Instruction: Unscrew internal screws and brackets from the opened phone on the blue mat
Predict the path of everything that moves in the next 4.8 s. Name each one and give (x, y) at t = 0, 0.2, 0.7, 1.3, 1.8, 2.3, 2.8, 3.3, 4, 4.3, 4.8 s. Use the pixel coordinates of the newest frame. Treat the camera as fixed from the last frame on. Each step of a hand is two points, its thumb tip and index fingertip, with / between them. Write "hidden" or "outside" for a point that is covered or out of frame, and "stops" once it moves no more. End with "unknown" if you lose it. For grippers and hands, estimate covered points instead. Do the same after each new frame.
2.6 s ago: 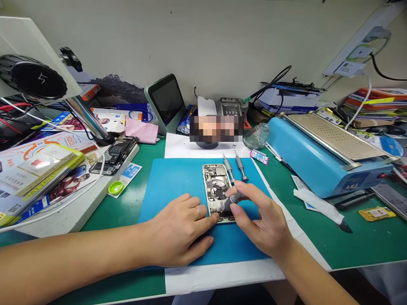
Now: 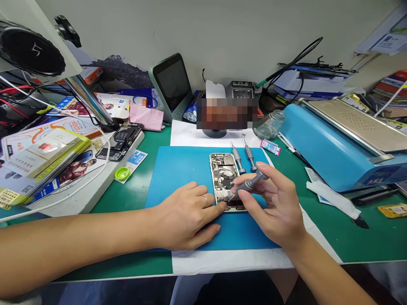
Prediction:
grey precision screwdriver with ringed grip: (247, 185) (248, 184) (265, 182) (263, 184) (269, 183) (276, 182) (276, 178) (285, 182) (279, 184) (278, 181) (275, 183)
left hand: (221, 226)/(225, 208) (220, 225)/(225, 208) (220, 225)/(226, 209) (221, 225)/(226, 208) (220, 226)/(225, 211) (221, 228)/(235, 208) (225, 241)/(244, 212) (244, 227)/(249, 210) (245, 229)/(249, 208) (247, 231)/(249, 207) (244, 233)/(250, 211)
right hand: (242, 191)/(254, 162) (244, 189)/(258, 162) (254, 187)/(275, 159) (252, 190)/(269, 160) (257, 189)/(279, 161) (264, 186)/(287, 159) (263, 184)/(282, 159) (270, 187)/(296, 159) (267, 191)/(285, 167) (267, 187)/(284, 165) (265, 191)/(287, 166)

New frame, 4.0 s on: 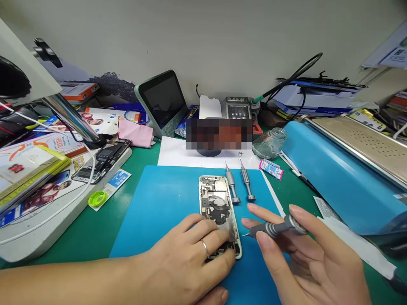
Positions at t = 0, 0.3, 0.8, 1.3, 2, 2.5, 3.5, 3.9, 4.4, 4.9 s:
grey precision screwdriver with ringed grip: (275, 229) (273, 226) (269, 229) (262, 235) (260, 228) (256, 239) (256, 236) (258, 233) (265, 230) (262, 234)
left hand: (232, 288)/(239, 254) (235, 292)/(239, 252) (229, 295)/(240, 258) (229, 294)/(238, 261) stops
right hand: (260, 235)/(281, 207) (260, 230)/(280, 205) (257, 235)/(282, 209) (255, 241)/(267, 218) (253, 235)/(267, 208) (249, 240)/(260, 225) (251, 243)/(265, 219) (253, 238)/(266, 213) (253, 235)/(276, 206) (251, 238)/(273, 211)

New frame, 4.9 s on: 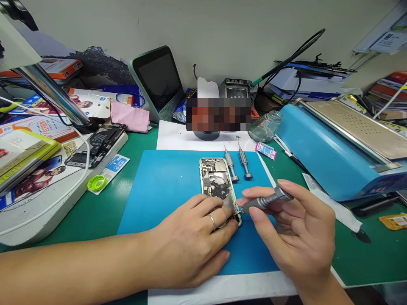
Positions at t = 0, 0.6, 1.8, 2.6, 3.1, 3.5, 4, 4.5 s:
grey precision screwdriver with ringed grip: (265, 202) (269, 199) (277, 223) (254, 234) (257, 240) stops
left hand: (233, 253)/(242, 224) (233, 253)/(241, 225) (229, 255)/(243, 219) (224, 245)/(240, 207) (226, 239)/(240, 227) (226, 243)/(234, 235) (221, 242)/(235, 233) (221, 240)/(238, 227)
right hand: (252, 208)/(276, 180) (256, 204)/(283, 175) (252, 204)/(249, 198) (236, 222)/(230, 216) (237, 223)/(232, 222) (237, 224)/(228, 215) (238, 224)/(229, 214) (238, 224)/(229, 210)

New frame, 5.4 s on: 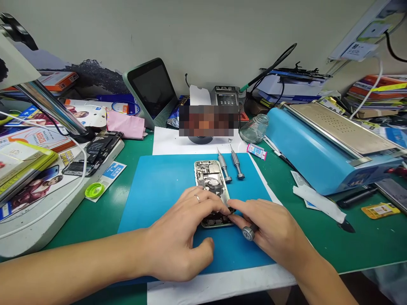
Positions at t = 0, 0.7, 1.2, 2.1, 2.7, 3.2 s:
grey precision screwdriver with ringed grip: (249, 230) (257, 206) (258, 205) (259, 205) (263, 204) (298, 216)
small black phone speaker module: (230, 209) (242, 189) (240, 190) (239, 194) stops
left hand: (205, 241)/(233, 218) (215, 241)/(228, 239) (226, 253)/(221, 245) (224, 248)/(225, 236) (221, 251)/(226, 229) (221, 254)/(226, 230)
right hand: (237, 211)/(227, 207) (247, 192)/(243, 185) (246, 193)/(240, 188) (251, 195)/(239, 185) (243, 196)/(240, 184) (271, 194)/(282, 176)

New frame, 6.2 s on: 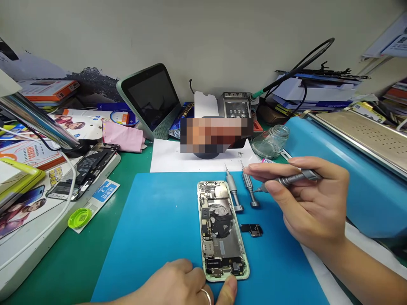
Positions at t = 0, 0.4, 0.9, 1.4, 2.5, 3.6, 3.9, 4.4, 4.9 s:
grey precision screwdriver with ringed grip: (289, 180) (281, 185) (276, 181) (267, 189) (254, 196) (246, 199) stops
dark grey precision screwdriver: (249, 186) (249, 186) (249, 186) (249, 186) (249, 186) (249, 186) (249, 186) (261, 193) (260, 192)
right hand: (267, 179)/(289, 165) (266, 178)/(290, 182) (263, 177)/(278, 176) (259, 190)/(263, 186) (247, 191)/(229, 183) (248, 191)/(227, 179) (256, 178)/(237, 175) (247, 181)/(243, 185) (250, 185)/(239, 179)

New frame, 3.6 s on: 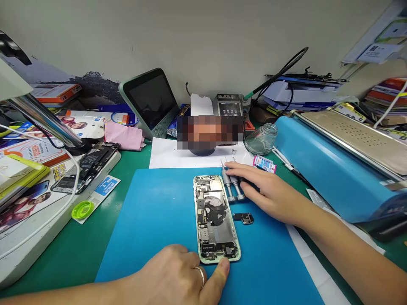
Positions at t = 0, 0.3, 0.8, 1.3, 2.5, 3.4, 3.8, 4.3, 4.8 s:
dark grey precision screwdriver: (243, 183) (243, 183) (252, 184) (252, 183) (242, 182) (292, 171) (281, 169) (265, 168) (226, 214)
left hand: outside/(224, 263) outside/(227, 263) (227, 304)/(229, 265) outside/(229, 265) outside/(227, 263) (229, 303)/(227, 263) (230, 304)/(226, 261) outside/(226, 260) (221, 285)/(206, 239)
right hand: (240, 182)/(222, 173) (248, 170)/(231, 169) (239, 174)/(237, 178) (243, 177)/(233, 173) (242, 184)/(239, 181) (284, 155)/(275, 142) (271, 174)/(278, 145) (253, 174)/(253, 148) (208, 221)/(196, 190)

